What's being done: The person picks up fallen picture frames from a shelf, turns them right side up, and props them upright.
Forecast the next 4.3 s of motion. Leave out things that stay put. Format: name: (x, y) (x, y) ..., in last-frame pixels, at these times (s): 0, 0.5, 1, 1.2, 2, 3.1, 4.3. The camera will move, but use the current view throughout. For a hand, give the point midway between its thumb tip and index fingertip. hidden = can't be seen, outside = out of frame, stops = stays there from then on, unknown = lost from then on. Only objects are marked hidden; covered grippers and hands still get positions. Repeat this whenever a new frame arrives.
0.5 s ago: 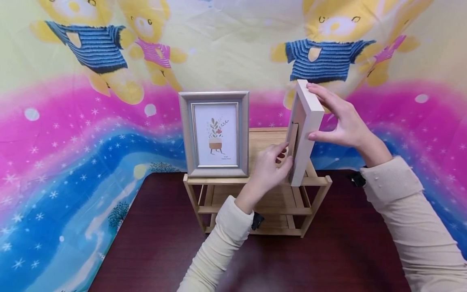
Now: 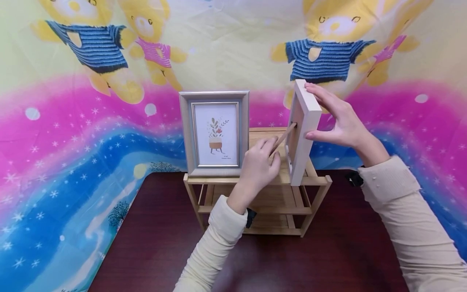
left hand: (280, 145) (277, 150) (278, 149) (276, 149) (285, 150) (292, 152) (286, 152)
right hand: (309, 111) (299, 112) (292, 113) (290, 114) (288, 113) (289, 110) (301, 110)

